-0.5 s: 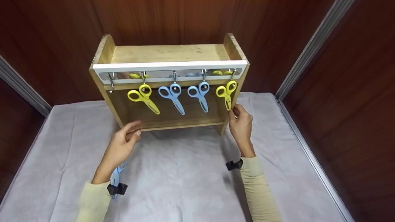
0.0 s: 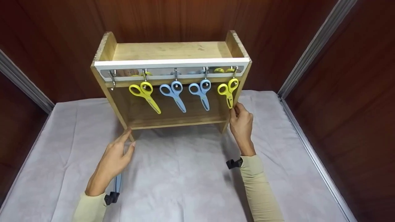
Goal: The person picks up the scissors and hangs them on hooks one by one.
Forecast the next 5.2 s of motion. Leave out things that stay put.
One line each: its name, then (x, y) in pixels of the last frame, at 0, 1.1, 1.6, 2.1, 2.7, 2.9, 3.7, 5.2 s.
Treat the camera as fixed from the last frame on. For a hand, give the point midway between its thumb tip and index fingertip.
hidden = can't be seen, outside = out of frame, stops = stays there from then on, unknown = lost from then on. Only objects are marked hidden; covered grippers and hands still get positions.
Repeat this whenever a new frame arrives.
light blue scissors: (118, 176) (118, 176) (118, 176) (120, 169) (118, 168) (116, 167) (115, 161) (116, 119)
left hand: (137, 133) (121, 160) (120, 162) (122, 166) (122, 166) (122, 167) (121, 159) (125, 110)

